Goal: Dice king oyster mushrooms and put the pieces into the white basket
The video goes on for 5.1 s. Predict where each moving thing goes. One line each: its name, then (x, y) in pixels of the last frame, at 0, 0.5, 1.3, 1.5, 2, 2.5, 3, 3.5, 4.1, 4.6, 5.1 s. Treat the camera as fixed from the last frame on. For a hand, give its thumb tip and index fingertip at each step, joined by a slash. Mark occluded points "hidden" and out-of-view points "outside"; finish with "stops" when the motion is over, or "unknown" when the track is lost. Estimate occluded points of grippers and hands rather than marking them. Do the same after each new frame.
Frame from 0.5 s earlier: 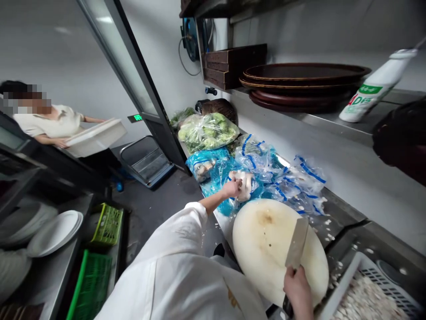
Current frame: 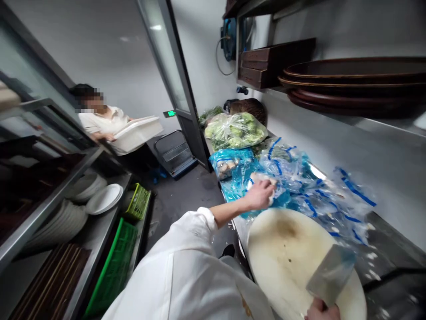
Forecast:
steel cleaver: (331, 277) (304, 262) (298, 264) (301, 256) (297, 243) (293, 240) (294, 243) (293, 249) (294, 243) (292, 244) (292, 238)
king oyster mushroom: (262, 185) (296, 231) (289, 242) (289, 244) (287, 244) (288, 243) (292, 244) (287, 244) (292, 245) (290, 246) (294, 243)
left hand: (272, 201)/(277, 192) (295, 263)/(303, 259) (276, 249)/(287, 247) (281, 248)/(291, 247) (281, 248)/(290, 247) (280, 248)/(290, 247) (280, 245)/(289, 245) (280, 245)/(289, 246) (280, 245)/(287, 244) stops
right hand: (313, 295)/(309, 289) (299, 288)/(294, 291) (294, 289)/(289, 301) (297, 282)/(293, 291) (292, 262)/(289, 271) (288, 260)/(287, 268) (287, 264)/(287, 270) (286, 266)/(284, 273) (284, 264)/(281, 270) (286, 266)/(284, 270) (284, 262)/(283, 267)

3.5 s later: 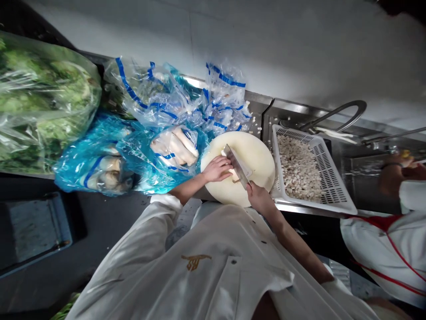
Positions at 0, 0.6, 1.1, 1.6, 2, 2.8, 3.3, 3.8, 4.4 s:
steel cleaver: (238, 167) (234, 162) (235, 165) (231, 160) (232, 163) (261, 168) (259, 165) (248, 158) (244, 156)
left hand: (231, 174)/(234, 167) (231, 174)/(232, 168) (231, 174)/(232, 167) (231, 173)/(231, 168) (230, 173)/(231, 168) (227, 170)/(235, 165) (238, 170)/(242, 165) (244, 171)/(244, 165) (241, 171)/(242, 167)
right hand: (245, 183)/(246, 185) (242, 182)/(242, 185) (245, 183)/(244, 183) (242, 182)/(242, 183) (239, 179)/(239, 180) (264, 188)/(263, 188) (265, 184)/(262, 185) (258, 174)/(254, 175) (252, 172)/(250, 175)

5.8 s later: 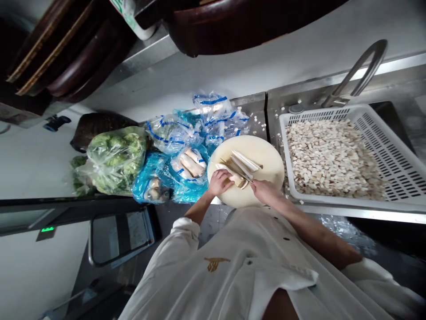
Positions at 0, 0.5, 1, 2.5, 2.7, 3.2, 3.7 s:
steel cleaver: (239, 171) (230, 171) (229, 171) (239, 166) (238, 168) (240, 169) (236, 178)
right hand: (252, 185)/(254, 188) (243, 181)/(246, 185) (242, 182)/(246, 185) (252, 179)/(254, 185) (252, 180)/(255, 186) (254, 181)/(258, 185) (249, 190)/(253, 194)

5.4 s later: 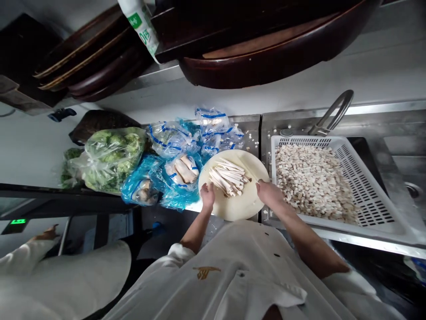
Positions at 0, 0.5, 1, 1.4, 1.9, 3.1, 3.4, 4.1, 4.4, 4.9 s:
steel cleaver: (248, 171) (261, 180) (249, 167) (244, 168) (243, 168) (229, 170) (226, 171) (223, 170) (221, 172) (218, 177)
king oyster mushroom: (228, 176) (231, 174) (230, 177) (229, 176) (231, 176) (223, 178) stops
right hand: (257, 186)/(258, 187) (267, 196)/(266, 203) (260, 182)/(260, 185) (255, 182)/(256, 185) (251, 183)/(253, 187) (236, 182)/(240, 185) (233, 184)/(237, 187) (229, 186)/(234, 189) (228, 187)/(232, 190) (225, 190)/(229, 193)

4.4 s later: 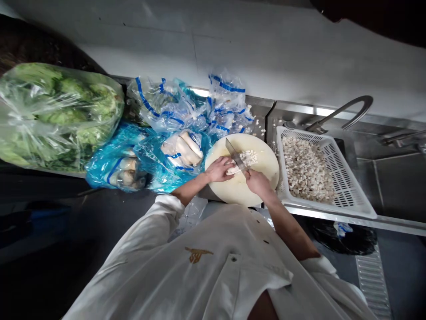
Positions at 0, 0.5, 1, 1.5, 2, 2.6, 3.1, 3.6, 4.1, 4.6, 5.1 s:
steel cleaver: (236, 157) (232, 162) (230, 163) (228, 166) (224, 167) (221, 173) (233, 166) (259, 174) (256, 189) (322, 180) (353, 170)
king oyster mushroom: (238, 164) (240, 162) (239, 163) (237, 165) (236, 165) (235, 166) (235, 165) (239, 162) (241, 160) (245, 157) (245, 157)
left hand: (234, 176)/(235, 167) (231, 178)/(233, 169) (227, 178)/(230, 171) (223, 176)/(227, 170) (219, 177)/(222, 172) (217, 182)/(220, 178) (225, 188)/(224, 175) (251, 179)/(251, 164) (250, 174)/(250, 165) (307, 158)/(307, 147) (318, 161)/(315, 162)
right hand: (246, 174)/(247, 177) (242, 177)/(243, 180) (238, 178)/(240, 181) (235, 182)/(237, 184) (233, 184)/(235, 186) (232, 189)/(234, 192) (245, 185)/(245, 190) (267, 191)/(265, 192) (258, 196)/(261, 201) (330, 193)/(331, 201) (343, 184)/(335, 186)

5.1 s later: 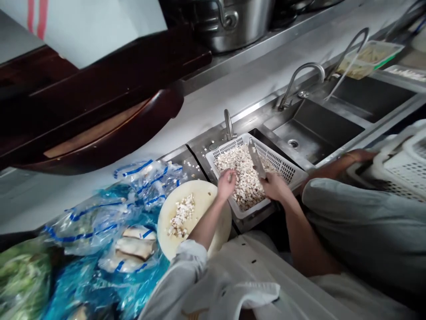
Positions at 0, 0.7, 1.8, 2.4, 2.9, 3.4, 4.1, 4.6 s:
steel cleaver: (257, 163) (207, 209) (218, 215) (261, 168) (191, 202) (217, 208) (212, 216) (200, 219)
king oyster mushroom: (181, 216) (181, 221) (177, 227) (177, 227) (177, 227) (176, 231) (200, 220) (190, 212)
left hand: (232, 175)/(235, 173) (200, 214)/(193, 202) (204, 189)/(202, 183) (234, 190)/(235, 189) (208, 247)/(192, 234) (199, 254)/(185, 230) (205, 227)/(197, 216) unknown
right hand: (259, 179)/(259, 182) (221, 225)/(223, 225) (227, 233)/(229, 234) (264, 187)/(261, 189) (206, 215)/(207, 213) (227, 229)/(230, 228) (222, 235)/(226, 238) (211, 238)/(216, 239)

